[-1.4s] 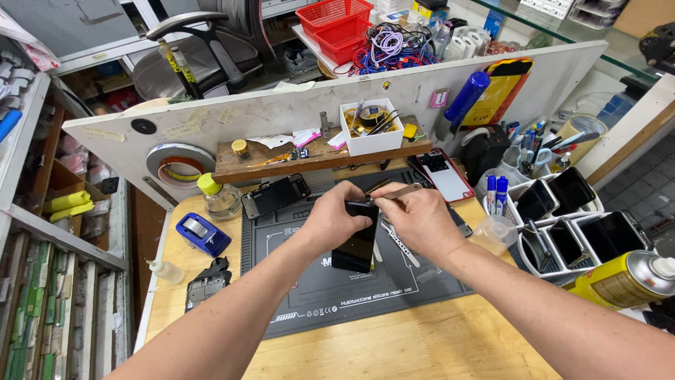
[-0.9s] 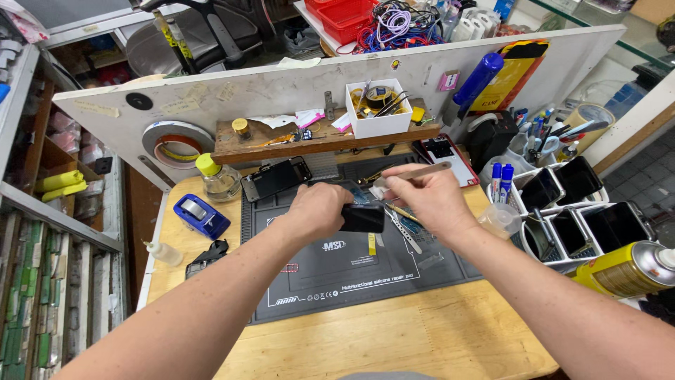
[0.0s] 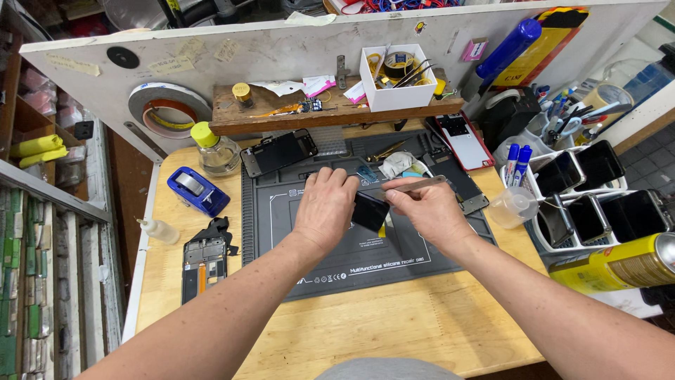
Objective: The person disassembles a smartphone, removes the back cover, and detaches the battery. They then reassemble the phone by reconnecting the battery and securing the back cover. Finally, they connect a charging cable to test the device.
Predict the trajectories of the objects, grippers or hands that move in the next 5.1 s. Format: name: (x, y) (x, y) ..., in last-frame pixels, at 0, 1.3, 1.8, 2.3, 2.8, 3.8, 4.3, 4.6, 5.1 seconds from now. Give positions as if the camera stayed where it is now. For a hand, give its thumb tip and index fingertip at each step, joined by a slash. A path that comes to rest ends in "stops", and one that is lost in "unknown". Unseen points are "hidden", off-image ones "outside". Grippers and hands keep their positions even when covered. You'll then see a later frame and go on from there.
flat metal pry tool: (415, 186) (416, 196) (400, 218) (413, 205) (424, 193) (423, 199) (418, 207) (417, 205) (390, 178)
left hand: (350, 205)/(352, 189) (356, 209)/(350, 197) (358, 211)/(352, 194) (360, 214)/(351, 196) (370, 216)/(354, 194) (370, 213)/(354, 193) (319, 170)/(302, 177) (318, 174)/(305, 186) (321, 173)/(307, 187)
right hand: (390, 194)/(384, 188) (395, 203)/(388, 197) (382, 213)/(376, 200) (381, 216)/(369, 204) (397, 194)/(389, 187) (400, 201)/(389, 196) (396, 209)/(390, 205) (395, 207)/(388, 204) (368, 187)/(365, 183)

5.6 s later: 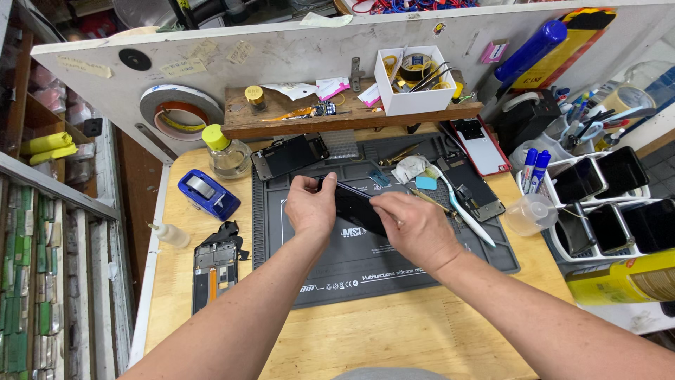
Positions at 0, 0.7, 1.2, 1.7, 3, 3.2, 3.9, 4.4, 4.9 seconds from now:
black smartphone body: (356, 208) (365, 208) (362, 211) (357, 168) (358, 224) (356, 225) (364, 211) (363, 210) (366, 203)
phone back cover, dark with a grey inner side: hidden hidden hidden hidden (371, 213) (371, 213) (384, 215) (389, 216) (388, 221)
flat metal pry tool: (404, 184) (403, 180) (405, 188) (435, 188) hidden hidden (435, 146) (434, 160) (436, 170)
left hand: (334, 176)/(318, 188) (333, 176)/(320, 182) (334, 183)/(320, 195) (368, 178)/(352, 144) (355, 207)/(345, 195) (357, 205)/(341, 193) (387, 226)/(353, 180) (388, 220)/(348, 182) (385, 218)/(348, 179)
right hand: (377, 210)/(374, 200) (384, 191)/(383, 190) (384, 197)/(382, 196) (410, 193)/(405, 191) (386, 243)/(388, 224) (384, 245)/(386, 227) (412, 145)/(410, 145) (419, 143)/(408, 152) (392, 170)/(390, 170)

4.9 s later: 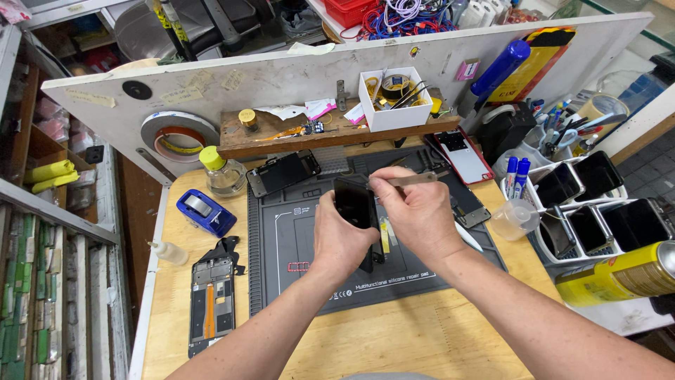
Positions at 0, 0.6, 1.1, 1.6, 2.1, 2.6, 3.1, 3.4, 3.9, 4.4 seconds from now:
black smartphone body: (355, 216) (350, 217) (310, 238) (308, 238) (338, 253) (336, 245) (297, 225) (301, 221) (335, 250) (318, 250)
phone back cover, dark with a grey inner side: (378, 232) (391, 239) (361, 227) (381, 211) (386, 223) (394, 224) (431, 202) (457, 191) (399, 243) (383, 257)
flat metal pry tool: (404, 180) (450, 204) (421, 218) stops
left hand: (374, 230)/(338, 194) (365, 219)/(340, 187) (308, 236)/(323, 223) (305, 229)/(310, 217) (329, 242)/(335, 233) (327, 236)/(335, 224) (289, 217)/(295, 203) (295, 215)/(301, 199) (325, 228)/(328, 227) (310, 234)/(302, 225)
right hand: (376, 184)/(375, 183) (423, 202)/(421, 205) (368, 251)/(371, 211) (380, 196)/(365, 210) (400, 206)/(370, 216) (402, 218)/(389, 218) (445, 187)/(422, 194) (472, 180)/(452, 182) (417, 227)/(403, 228) (475, 265)/(467, 255)

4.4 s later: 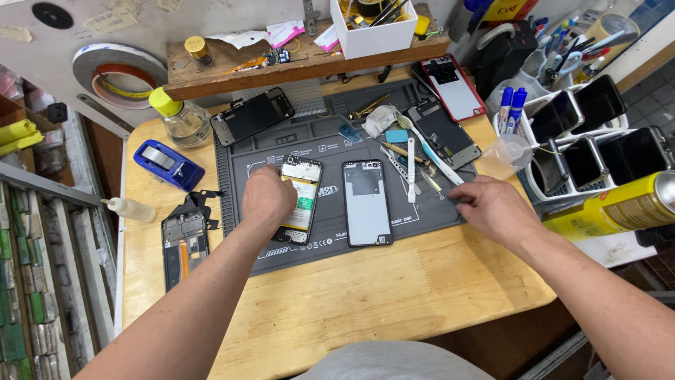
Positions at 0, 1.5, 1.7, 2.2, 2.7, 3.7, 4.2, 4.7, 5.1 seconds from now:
phone back cover, dark with a grey inner side: (367, 203) (358, 214) (351, 220) stops
left hand: (287, 182)/(278, 174) (345, 195)/(345, 194) (347, 202)/(347, 202) (345, 207)/(349, 204) (351, 206)/(347, 204) (348, 206)/(351, 202) (347, 204)/(349, 201) (349, 205)/(347, 204) (347, 199)/(347, 198)
right hand: (462, 205)/(454, 196) (397, 179)/(395, 160) (374, 189)/(365, 171) (367, 198)/(356, 181) (363, 198)/(355, 190) (359, 202)/(360, 199) (361, 202)/(358, 196) (359, 200)/(361, 197) (357, 189)/(358, 181)

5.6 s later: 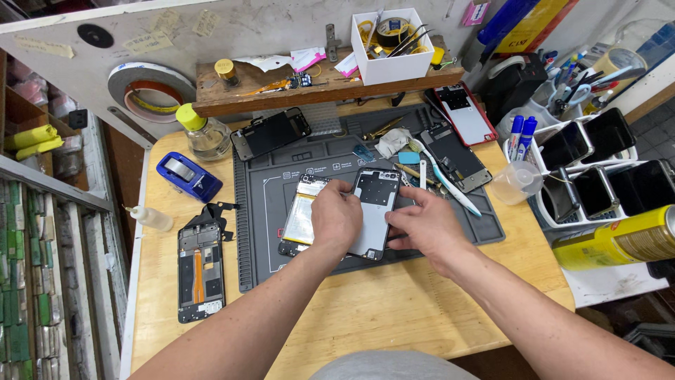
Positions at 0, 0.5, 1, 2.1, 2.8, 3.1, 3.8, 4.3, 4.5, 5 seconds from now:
black smartphone body: (305, 214) (305, 214) (313, 205) (390, 190) (375, 202) (374, 202) (374, 203) (364, 191) (367, 197) (359, 200)
left hand: (351, 195)/(349, 187) (351, 194)/(344, 192) (329, 224)/(298, 187) (334, 176)/(337, 166) (350, 178)/(350, 176) (349, 171)/(348, 173) (347, 184)/(350, 179) (351, 173)/(356, 168) (341, 178)/(349, 168) (338, 182)/(347, 177)
right hand: (386, 211)/(399, 190) (386, 215)/(387, 193) (392, 213)/(387, 191) (386, 223)/(401, 195) (369, 238)/(391, 204) (370, 240)/(391, 205) (365, 242)/(387, 204) (368, 231)/(377, 180) (373, 192)/(385, 181) (365, 193)/(367, 191)

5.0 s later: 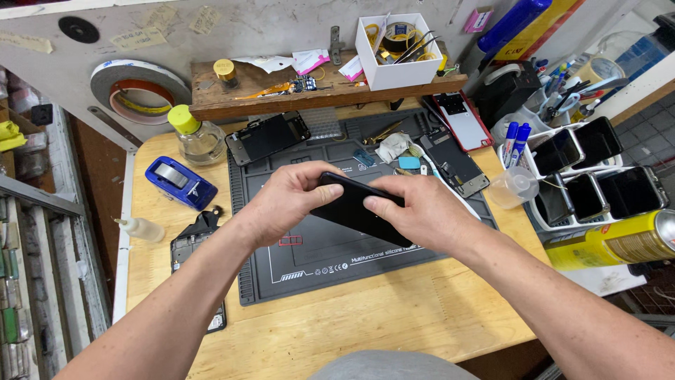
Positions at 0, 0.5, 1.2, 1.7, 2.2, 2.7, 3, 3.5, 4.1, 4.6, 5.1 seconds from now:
black smartphone body: (364, 210) (376, 188) (403, 170) (408, 171) (405, 166) (409, 134) (419, 147) (399, 156) (365, 202) (364, 208) (361, 207)
phone back cover, dark with a grey inner side: hidden hidden (392, 170) (412, 171) (416, 162) (419, 153) (421, 148) hidden hidden (352, 213) (348, 209)
left hand: (340, 191)/(348, 185) (343, 148)/(352, 157) (404, 171)/(397, 164) (426, 173)/(413, 166) (369, 142)/(374, 145) (347, 114)/(379, 119) (363, 116)/(399, 119) (372, 144)/(378, 130) (356, 190)/(370, 180) (351, 201)/(365, 187) (350, 217)/(364, 187)
right hand: (368, 202)/(368, 200) (384, 168)/(379, 171) (410, 167)/(392, 156) (418, 172)/(401, 174) (412, 155)/(402, 143) (419, 132)/(416, 109) (429, 136)/(422, 154) (410, 153)/(409, 128) (356, 220)/(364, 215) (358, 225)/(368, 214) (354, 227)/(364, 223)

